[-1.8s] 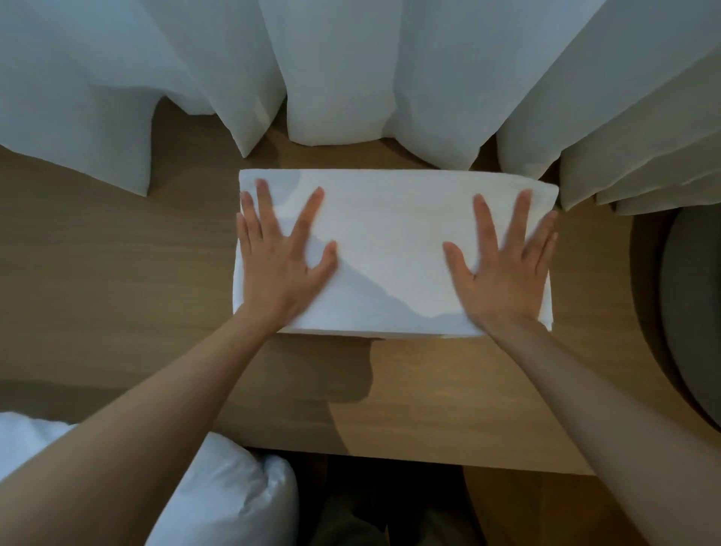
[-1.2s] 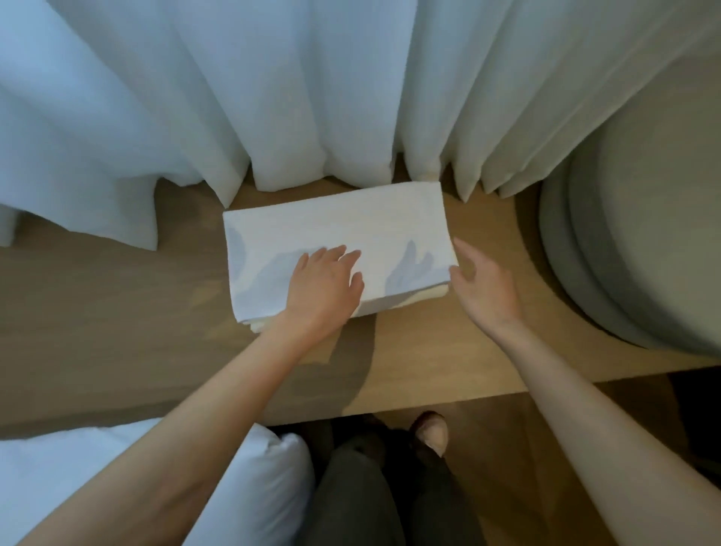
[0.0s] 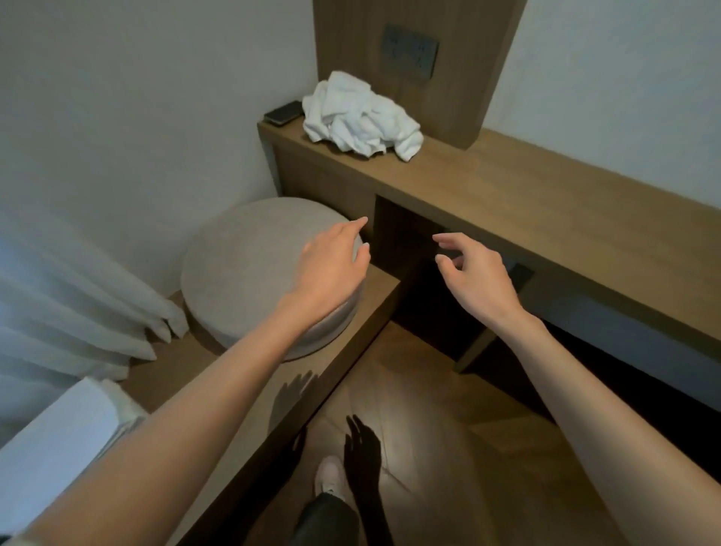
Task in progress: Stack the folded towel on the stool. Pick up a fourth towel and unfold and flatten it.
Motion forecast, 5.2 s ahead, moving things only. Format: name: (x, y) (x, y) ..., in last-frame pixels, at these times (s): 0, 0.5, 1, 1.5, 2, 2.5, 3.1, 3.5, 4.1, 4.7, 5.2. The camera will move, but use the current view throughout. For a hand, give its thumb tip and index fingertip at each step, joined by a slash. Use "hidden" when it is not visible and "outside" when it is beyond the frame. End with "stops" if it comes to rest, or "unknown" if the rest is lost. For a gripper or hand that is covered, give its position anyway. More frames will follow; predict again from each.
white hand towel: (360, 115) (360, 115) (360, 115) (355, 117) (362, 83) (440, 39) (506, 145) (588, 214) (574, 228) stops
crumpled white towel: hidden hidden hidden hidden (375, 128) (375, 128) (375, 128) (375, 128) (375, 128) (423, 184) (389, 88)
left hand: (366, 241)/(364, 212) (378, 147)/(375, 128) (353, 109)/(346, 93) (348, 113)/(341, 109) (353, 44)/(351, 38) outside/(462, 16) (660, 75)/(657, 92) outside (543, 178)/(534, 152) (457, 164)/(449, 151) (397, 39)/(398, 26)
right hand: (438, 253)/(433, 231) (436, 147)/(434, 134) (402, 104)/(396, 97) (371, 107)/(363, 101) (369, 39)/(366, 42) outside (682, 112)/(671, 124) outside (621, 181)/(605, 175) (469, 151)/(475, 145) (429, 34)/(426, 25)

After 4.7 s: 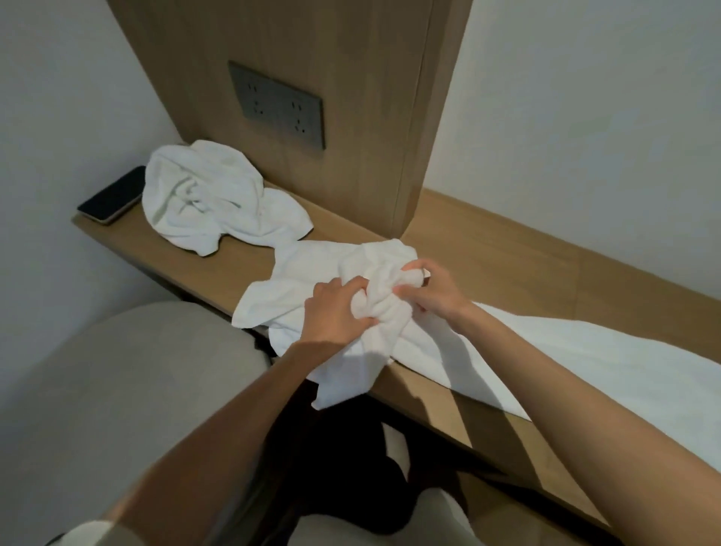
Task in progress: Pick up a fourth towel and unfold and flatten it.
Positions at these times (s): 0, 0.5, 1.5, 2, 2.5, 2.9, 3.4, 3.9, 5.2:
white hand towel: (563, 366) (563, 366) (557, 362) (578, 363) (576, 337) (570, 324) (588, 343) (560, 368) (523, 366)
crumpled white towel: (338, 310) (258, 172) (214, 197) stops
left hand: (376, 312)/(364, 281) (221, 127)/(217, 100) (400, 278)/(389, 272) (478, 240)/(480, 242) (454, 188)/(438, 202) (470, 195)/(461, 166) (459, 313)/(467, 311) (413, 368)/(410, 343) (649, 476)/(644, 455)
right hand: (395, 289)/(404, 273) (283, 114)/(276, 94) (492, 301)/(488, 295) (573, 319)/(575, 288) (596, 266)/(621, 267) (582, 223)/(574, 200) (540, 332)/(513, 312) (526, 404)/(498, 362) outside

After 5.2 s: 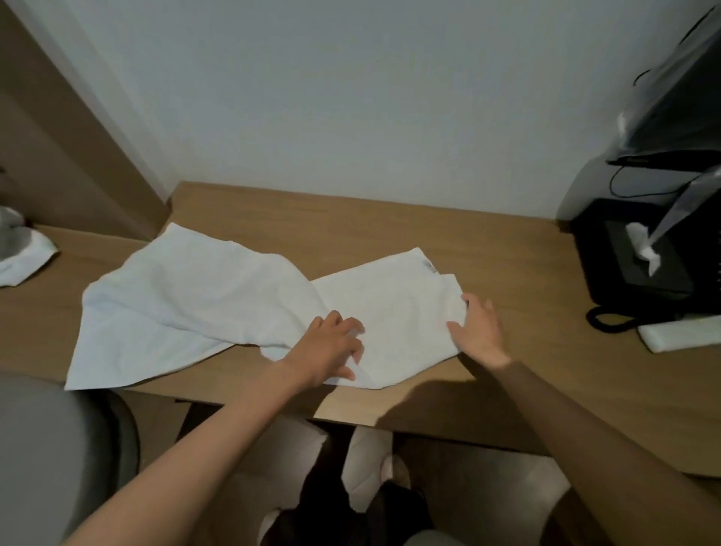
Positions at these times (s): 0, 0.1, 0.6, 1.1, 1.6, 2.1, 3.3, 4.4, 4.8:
white hand towel: (287, 315) (292, 312) (309, 343) (317, 363) (341, 328) (348, 288) (362, 287) (330, 270) (341, 276)
left hand: (358, 368)/(358, 353) (357, 357)/(356, 339) (340, 361)/(331, 345) (371, 347)/(385, 312) (381, 280)/(381, 275) (436, 249)/(440, 224) (252, 269)/(242, 255) (261, 276)/(263, 264) (294, 329)/(303, 319)
right hand: (450, 319)/(463, 296) (454, 316)/(466, 300) (518, 319)/(506, 319) (555, 347)/(535, 349) (565, 259)/(551, 259) (520, 268)/(537, 242) (334, 271)/(324, 251) (295, 268)/(294, 266) (352, 343)/(342, 335)

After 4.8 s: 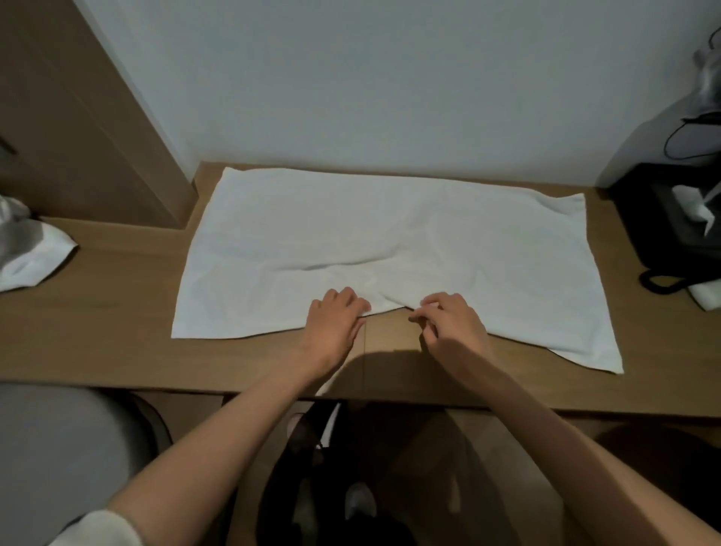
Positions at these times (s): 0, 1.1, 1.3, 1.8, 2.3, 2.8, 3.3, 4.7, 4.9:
white hand towel: (400, 253) (400, 272) (399, 273) (385, 279) (385, 279) (435, 285) (428, 280) (428, 280) (438, 287)
left hand: (363, 311)/(368, 300) (224, 324)/(225, 309) (210, 334)/(203, 313) (298, 313)/(302, 283) (489, 312)/(492, 282) (525, 310)/(522, 283) (465, 244)/(454, 214) (521, 287)/(510, 257) (543, 332)/(535, 298)
right hand: (429, 320)/(413, 313) (349, 356)/(336, 334) (343, 366)/(327, 336) (398, 333)/(398, 317) (592, 338)/(598, 313) (628, 353)/(617, 330) (503, 267)/(501, 236) (589, 312)/(595, 281) (613, 350)/(633, 332)

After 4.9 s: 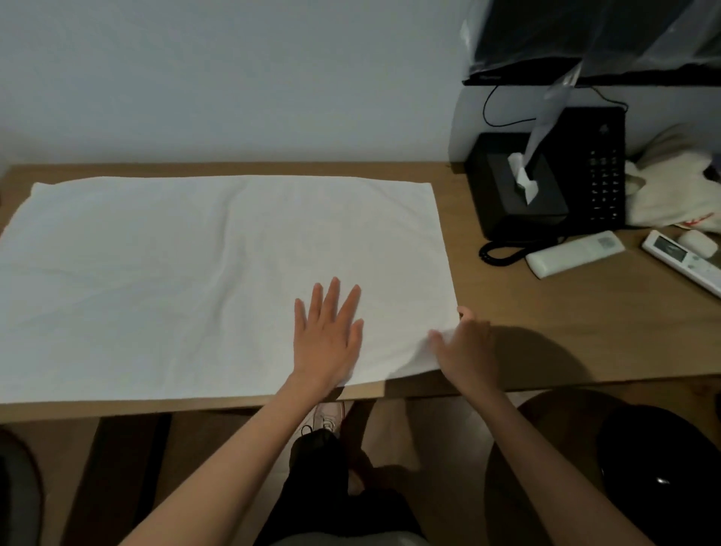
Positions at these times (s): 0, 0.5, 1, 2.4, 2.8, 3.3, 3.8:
white hand towel: (225, 284) (170, 299) (58, 292) (61, 291) (50, 294) outside outside
left hand: (357, 319)/(354, 284) (252, 325)/(239, 292) outside outside outside outside unknown
right hand: (433, 330)/(459, 309) (361, 269)/(352, 264) outside outside (31, 353)/(10, 330) (168, 322)/(175, 321) (96, 386)/outside

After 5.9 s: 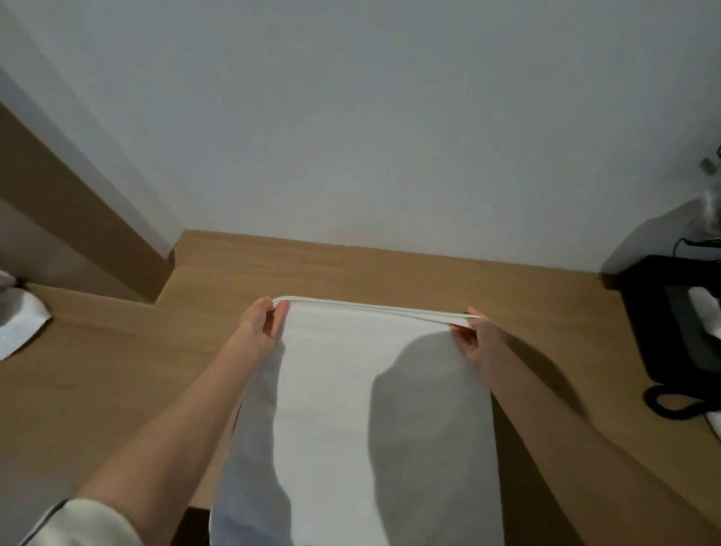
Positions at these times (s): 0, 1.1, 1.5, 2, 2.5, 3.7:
white hand towel: (366, 428) (372, 377) stops
left hand: (273, 303)/(276, 302) (339, 288)/(327, 260) (349, 296)/(340, 268) (300, 336)/(291, 307) (345, 403)/(342, 366) (223, 479)/(236, 435)
right hand: (465, 325)/(464, 310) (419, 288)/(433, 265) (409, 302)/(416, 270) (429, 343)/(440, 316) (378, 404)/(388, 369) (393, 498)/(411, 452)

